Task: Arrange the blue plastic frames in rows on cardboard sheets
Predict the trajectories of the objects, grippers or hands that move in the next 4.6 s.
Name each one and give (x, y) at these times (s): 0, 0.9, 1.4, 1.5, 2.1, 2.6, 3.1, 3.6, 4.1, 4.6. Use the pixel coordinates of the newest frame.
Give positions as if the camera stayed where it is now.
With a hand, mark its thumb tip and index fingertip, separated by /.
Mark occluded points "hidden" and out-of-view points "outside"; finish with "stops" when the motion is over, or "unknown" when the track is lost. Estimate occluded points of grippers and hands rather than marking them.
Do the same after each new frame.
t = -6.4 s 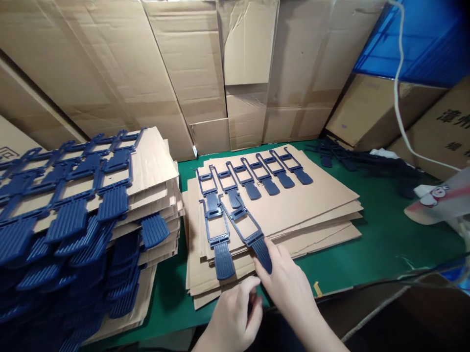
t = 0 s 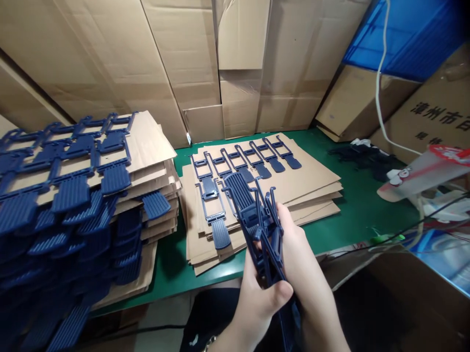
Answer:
bunch of blue plastic frames: (263, 240) (225, 249) (223, 238) (222, 237) (219, 237) (226, 237) (239, 217) (241, 216) (225, 225) (220, 223)
blue plastic frame: hidden (255, 248) (289, 214) (282, 212) (265, 209) (262, 203) stops
blue plastic frame: hidden hidden hidden hidden hidden hidden (258, 228) (264, 232) (298, 207) (283, 200)
left hand: (288, 286)/(271, 237) (236, 245)/(216, 232) (238, 237)/(218, 229) (239, 239)/(220, 231) (234, 239)/(218, 233) (239, 237)/(220, 227) (256, 228)/(242, 220) (250, 228)/(244, 215) (228, 225)/(229, 218) (223, 223)/(223, 214)
right hand: (266, 233)/(267, 205) (280, 276)/(276, 229) (294, 248)/(300, 218) (289, 235)/(295, 215) (273, 228)/(276, 213) (266, 219)/(276, 204) (259, 286)/(262, 242) (267, 262)/(284, 231) (300, 220)/(308, 206) (290, 212)/(292, 199)

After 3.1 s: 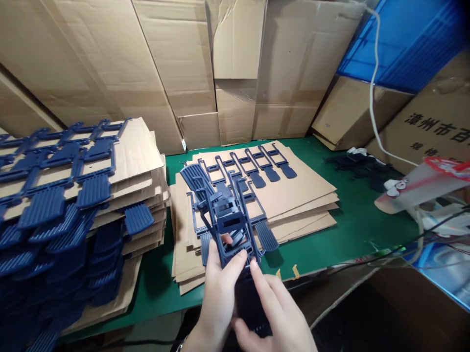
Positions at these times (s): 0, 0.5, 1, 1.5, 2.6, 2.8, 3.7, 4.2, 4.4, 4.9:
bunch of blue plastic frames: (228, 233) (230, 232) (212, 243) (207, 240) (216, 240) (219, 241) (216, 242) (217, 242) (217, 240) (213, 243)
blue plastic frame: (247, 246) (253, 251) (291, 220) (277, 211) (278, 211) (276, 210) (270, 204) stops
left hand: (245, 247)/(231, 236) (237, 248)/(234, 231) (213, 244)/(218, 233) (209, 240)/(213, 228) (221, 240)/(219, 238) (222, 239)/(219, 234) (217, 242)/(218, 232) (218, 242)/(218, 233) (219, 241)/(222, 235) (219, 244)/(215, 255)
right hand: (246, 313)/(250, 264) (257, 284)/(274, 251) (294, 235)/(303, 219) (285, 225)/(287, 210) (285, 226)/(286, 213) (283, 224)/(284, 211) (276, 218)/(277, 207) stops

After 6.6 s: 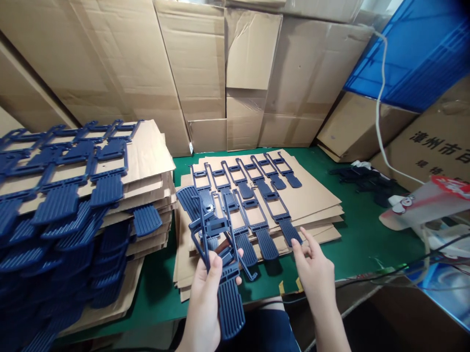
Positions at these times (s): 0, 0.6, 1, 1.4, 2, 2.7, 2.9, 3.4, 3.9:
bunch of blue plastic frames: (218, 249) (221, 248) (223, 241) (233, 234) hidden hidden hidden hidden hidden
blue plastic frame: hidden hidden hidden (249, 250) (305, 224) (299, 209) (299, 209) (300, 214) (300, 214)
blue plastic frame: hidden hidden hidden hidden (221, 231) (212, 226) (220, 226) (324, 320) hidden
left hand: (225, 253)/(217, 262) (226, 249)/(223, 250) (231, 242)/(227, 242) (253, 245)/(239, 251) (246, 251)/(236, 261) (238, 241)/(224, 250) (243, 249)/(228, 257) unknown
right hand: (294, 241)/(301, 230) (283, 240)/(289, 227) (292, 246)/(305, 225) (257, 299)/(261, 261) (310, 267)/(317, 239) (307, 229)/(310, 215) (307, 228)/(314, 216) (338, 274)/(292, 265) unknown

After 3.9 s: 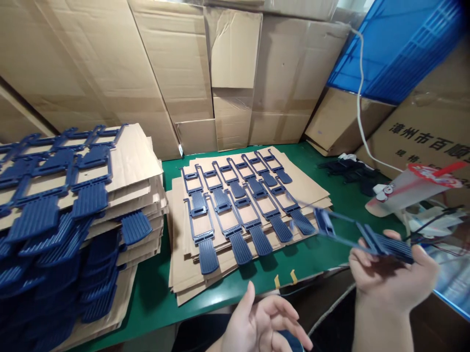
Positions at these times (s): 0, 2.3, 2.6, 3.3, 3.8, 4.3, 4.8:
cardboard sheet: (254, 198) (254, 198) (254, 198) (257, 198) (259, 198) (265, 198) (265, 199)
left hand: (254, 279)/(296, 321) (263, 308)/(270, 318) (218, 282)/(222, 292) (193, 266)/(199, 271) unknown

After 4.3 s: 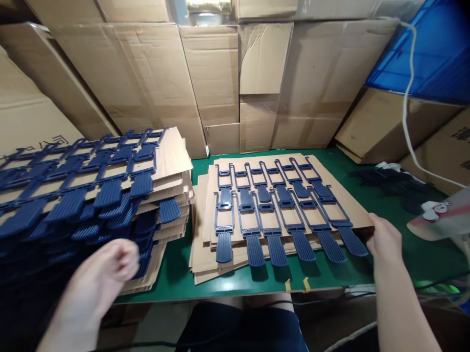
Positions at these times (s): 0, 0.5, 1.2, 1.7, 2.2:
cardboard sheet: (282, 199) (282, 201) (288, 203) (288, 202) (292, 200)
left hand: (128, 242)/(132, 255) (204, 226)/(204, 223) (200, 223)/(203, 218) (207, 223)/(212, 219) (227, 223)/(231, 217)
right hand: (366, 216)/(369, 216) (362, 216)/(361, 210) (376, 232)/(376, 221) (373, 225)/(371, 220) (369, 216)/(368, 211)

